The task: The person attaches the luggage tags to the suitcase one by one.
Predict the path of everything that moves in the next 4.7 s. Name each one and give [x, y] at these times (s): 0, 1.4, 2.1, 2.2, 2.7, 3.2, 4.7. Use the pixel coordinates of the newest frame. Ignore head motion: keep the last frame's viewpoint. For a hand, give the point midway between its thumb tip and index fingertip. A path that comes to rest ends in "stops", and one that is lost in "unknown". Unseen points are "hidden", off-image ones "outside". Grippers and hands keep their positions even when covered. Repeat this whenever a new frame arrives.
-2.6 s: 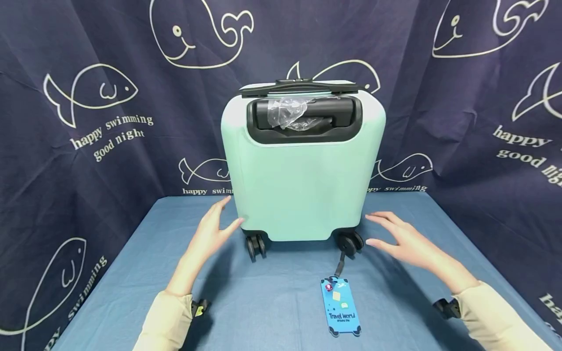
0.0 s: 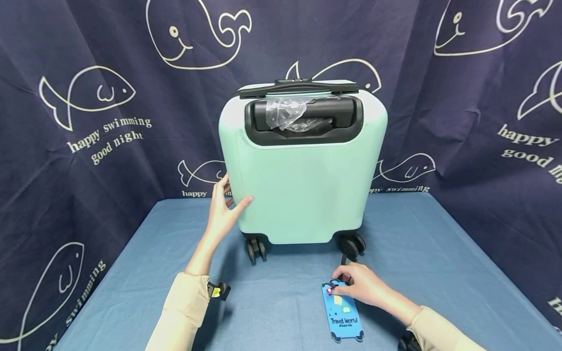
blue luggage tag with black strap: [342, 311] [333, 309] [336, 298] [337, 298] [339, 290] [345, 272] [353, 245]
right hand: [337, 288] [339, 283] [340, 274] [341, 274] [346, 272] [355, 258] [369, 229]

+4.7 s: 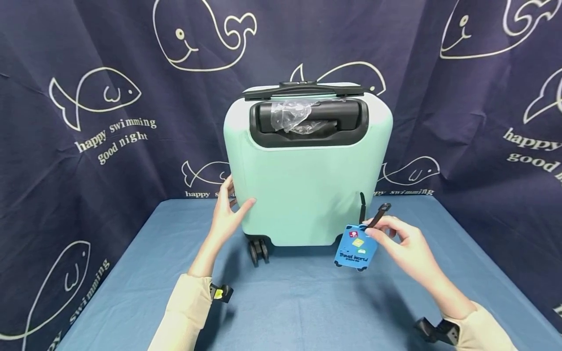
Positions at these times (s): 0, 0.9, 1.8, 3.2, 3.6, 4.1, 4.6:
blue luggage tag with black strap: [357, 248] [371, 231] [372, 211] [367, 172] [366, 161] [364, 142] [351, 127]
right hand: [373, 232] [391, 214] [390, 187] [382, 143] [378, 127] [374, 103] [352, 88]

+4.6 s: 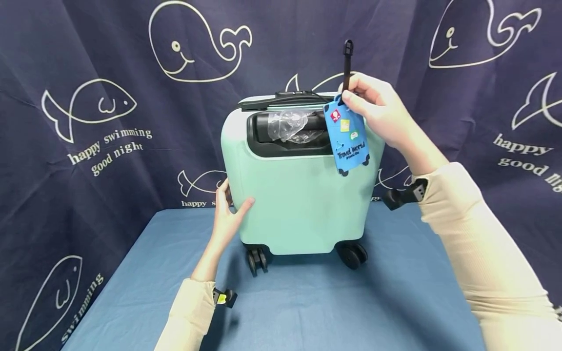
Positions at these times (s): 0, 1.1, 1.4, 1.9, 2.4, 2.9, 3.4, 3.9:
blue luggage tag with black strap: [347, 136] [327, 131] [328, 127] [326, 124] stops
left hand: [246, 187] [246, 187] [246, 187] [246, 187] [246, 188] [246, 188] [240, 185] [223, 154]
right hand: [347, 98] [324, 99] [322, 98] [318, 92] stops

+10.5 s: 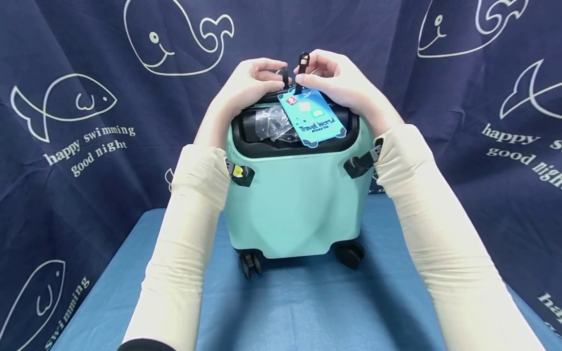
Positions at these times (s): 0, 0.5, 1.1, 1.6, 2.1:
right hand: [304, 76] [305, 74] [301, 67] [308, 60] [306, 61]

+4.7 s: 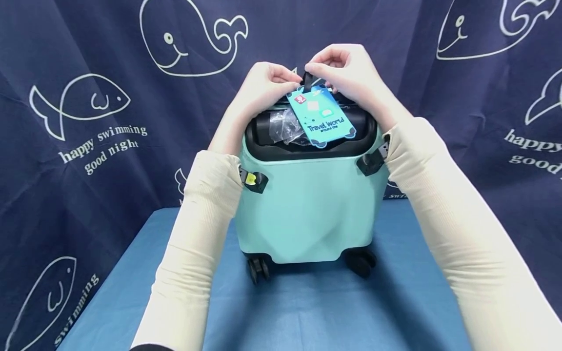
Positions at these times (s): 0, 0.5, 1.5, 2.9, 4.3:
right hand: [313, 67] [313, 77] [317, 73] [318, 79] [312, 75]

